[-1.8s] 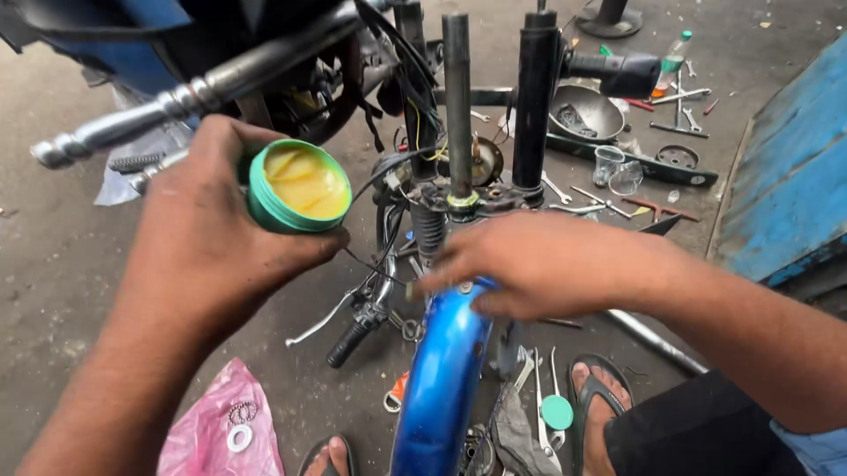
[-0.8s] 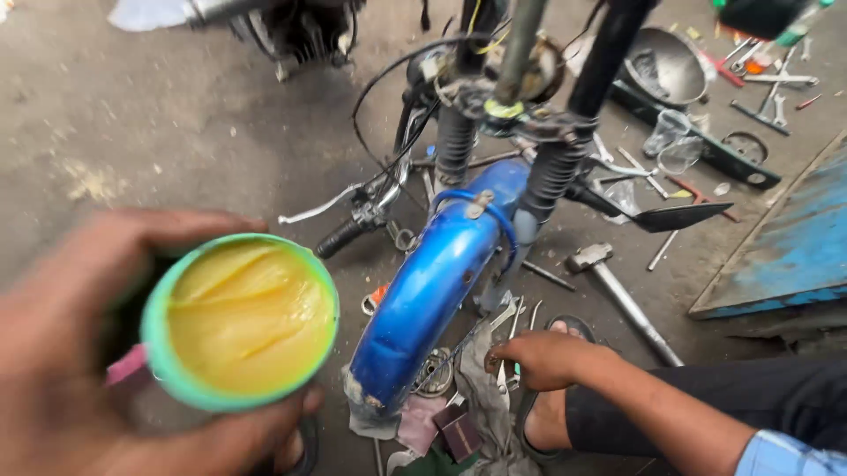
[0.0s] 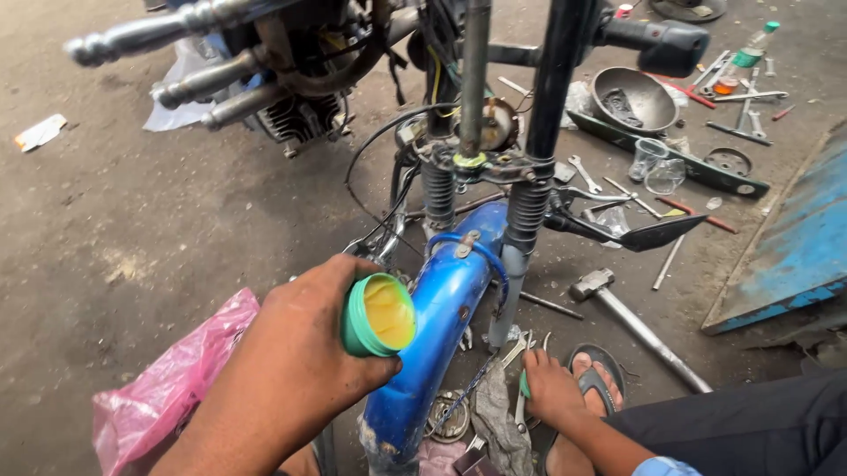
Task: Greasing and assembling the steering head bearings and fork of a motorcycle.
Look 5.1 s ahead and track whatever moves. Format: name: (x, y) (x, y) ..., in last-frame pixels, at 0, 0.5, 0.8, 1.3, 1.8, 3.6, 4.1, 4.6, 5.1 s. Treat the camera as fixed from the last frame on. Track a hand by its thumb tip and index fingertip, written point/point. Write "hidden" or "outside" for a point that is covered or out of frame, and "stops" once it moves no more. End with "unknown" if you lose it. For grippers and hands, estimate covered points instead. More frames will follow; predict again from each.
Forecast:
green grease jar: (379, 316) (472, 337) (496, 343) (528, 343) (539, 310) hidden hidden hidden hidden
green jar lid: (525, 383) (525, 343) (525, 347) (531, 351) (542, 323) (603, 333) (603, 333) hidden hidden
caged ball bearing ring: (240, 348) (240, 348) (240, 348) (240, 348) (240, 348) (240, 348) (258, 350) (283, 271) (422, 216)
caged ball bearing ring: (233, 350) (233, 350) (233, 350) (233, 350) (233, 350) (233, 350) (255, 348) (279, 271) (408, 201)
left hand: (392, 363)/(379, 282) (475, 391)/(489, 295) (502, 390)/(518, 309) (509, 373)/(543, 297) (509, 329)/(539, 273) (235, 348)/(234, 340) (246, 345)/(242, 342) (266, 265)/(266, 265) (397, 190)/(389, 180)
right hand: (530, 399)/(528, 362) (541, 391)/(568, 310) (543, 390)/(565, 315) (561, 321)/(549, 283) (565, 313)/(563, 267) unknown

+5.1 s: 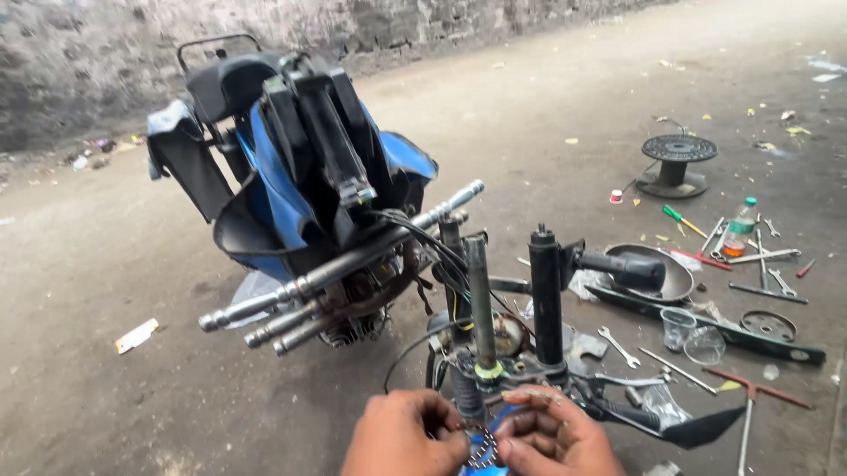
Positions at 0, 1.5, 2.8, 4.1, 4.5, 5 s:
caged ball bearing ring: (484, 448) (480, 257) (493, 343) (494, 391) (494, 390) (493, 379)
caged ball bearing ring: (472, 447) (441, 374) (447, 395) (442, 396) (440, 393) (449, 409)
left hand: (461, 436)/(452, 419) (425, 371)/(422, 363) (428, 389)/(429, 383) (426, 399)/(435, 395) (425, 398)/(436, 396) (457, 419)/(458, 398)
right hand: (509, 446)/(510, 398) (498, 262)/(478, 237) (500, 311)/(511, 258) (498, 389)/(511, 308) (508, 387)/(522, 304) outside

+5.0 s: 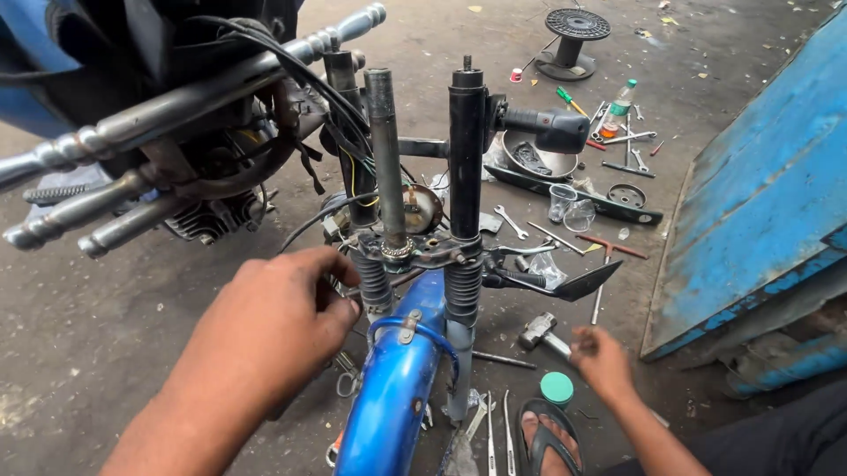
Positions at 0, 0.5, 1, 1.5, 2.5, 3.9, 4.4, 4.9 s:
green grease jar: (557, 394) (544, 372) (452, 331) (402, 396) (350, 322) (247, 261) (261, 264) (234, 271)
green jar lid: (557, 386) (548, 364) (469, 323) (428, 398) (388, 444) (377, 356) (362, 337) (367, 347)
left hand: (347, 297)/(348, 272) (354, 319)/(375, 319) (450, 385)/(418, 322) (385, 456)/(402, 393) (350, 343)/(331, 280) (264, 296)/(229, 216) (284, 301)/(234, 234) (255, 310)/(219, 236)
right hand: (572, 353)/(575, 328) (549, 388)/(543, 331) (458, 359)/(479, 248) (450, 444)/(408, 314) (392, 466)/(383, 314) (369, 370)/(424, 253) (352, 359)/(415, 239) (366, 361)/(426, 246)

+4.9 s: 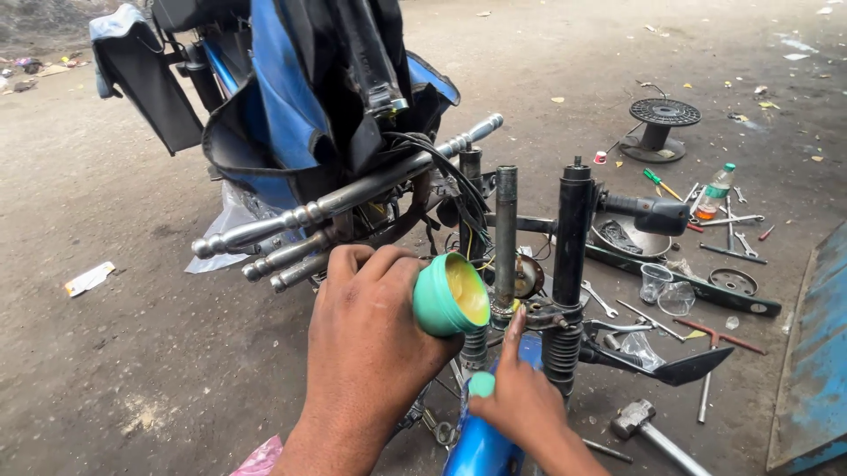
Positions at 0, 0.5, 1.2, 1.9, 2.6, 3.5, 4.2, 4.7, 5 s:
green grease jar: (451, 295) (452, 295) (465, 291) (477, 296) (393, 246) (435, 242) (414, 270) (417, 280) (434, 286)
green jar lid: (482, 385) (484, 378) (534, 399) hidden hidden hidden hidden hidden hidden
left hand: (444, 326)/(430, 275) (454, 337)/(429, 284) (463, 326)/(439, 278) (482, 345)/(452, 295) (410, 278)/(370, 255) (433, 292)/(393, 243) (422, 325)/(397, 276) (428, 332)/(408, 269) (438, 326)/(419, 273)
right hand: (476, 400)/(533, 304) (486, 391)/(531, 302) (555, 414)/(518, 329) outside/(574, 471) (485, 343)/(471, 269) (505, 351)/(488, 287) (487, 342)/(522, 272) (504, 392)/(517, 302) (507, 392)/(524, 305)

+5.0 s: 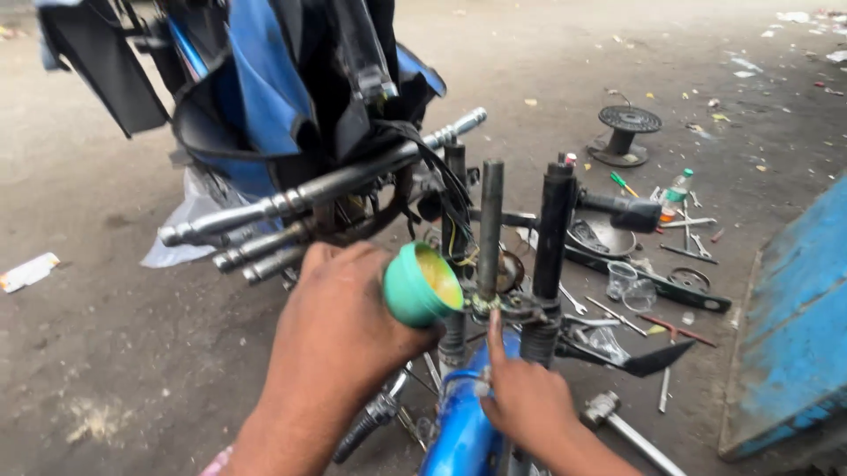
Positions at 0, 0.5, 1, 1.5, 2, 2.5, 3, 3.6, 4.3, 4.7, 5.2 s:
green grease jar: (422, 284) (450, 331) (439, 304) (363, 332) (398, 333) (418, 323) (423, 303) (449, 273) (459, 279) (466, 278) (446, 300)
left hand: (427, 326)/(407, 272) (451, 389)/(447, 320) (437, 333)/(427, 271) (372, 366)/(364, 298) (405, 374)/(398, 299) (425, 360)/(421, 293) (430, 340)/(417, 282) (438, 313)/(416, 268) (438, 327)/(419, 267) (448, 332)/(421, 271) (436, 341)/(421, 289)
right hand: (488, 392)/(505, 304) (481, 402)/(472, 298) (497, 430)/(456, 339) (503, 324)/(507, 285) (498, 352)/(499, 290) (504, 328)/(505, 280) (507, 348)/(501, 305) (488, 370)/(500, 338) (426, 351)/(404, 308) (461, 352)/(470, 317) (483, 354)/(528, 273)

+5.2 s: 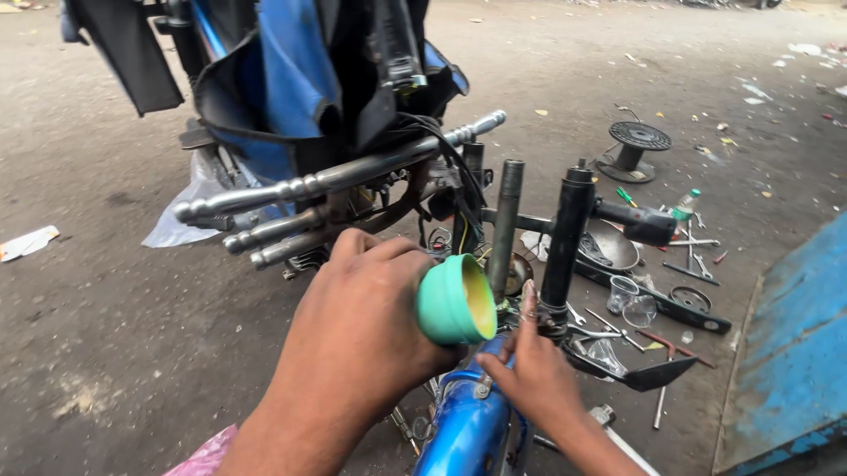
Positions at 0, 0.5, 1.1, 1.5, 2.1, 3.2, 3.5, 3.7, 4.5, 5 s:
green grease jar: (458, 300) (457, 290) (462, 303) (463, 319) (406, 278) (422, 284) (423, 277) (425, 287) (419, 304) (419, 310)
left hand: (445, 342)/(433, 287) (449, 339)/(436, 288) (456, 349)/(442, 300) (470, 365)/(454, 299) (403, 314)/(394, 254) (418, 320)/(413, 255) (418, 319)/(410, 261) (419, 319)/(415, 261) (422, 343)/(413, 276) (422, 342)/(415, 272)
right hand: (481, 359)/(533, 281) (477, 381)/(517, 302) (502, 417)/(530, 324) (478, 421)/(485, 325) (516, 393)/(532, 312) (475, 361)/(505, 309) (480, 382)/(519, 307) (468, 383)/(508, 301) (474, 356)/(526, 291) (477, 381)/(511, 304)

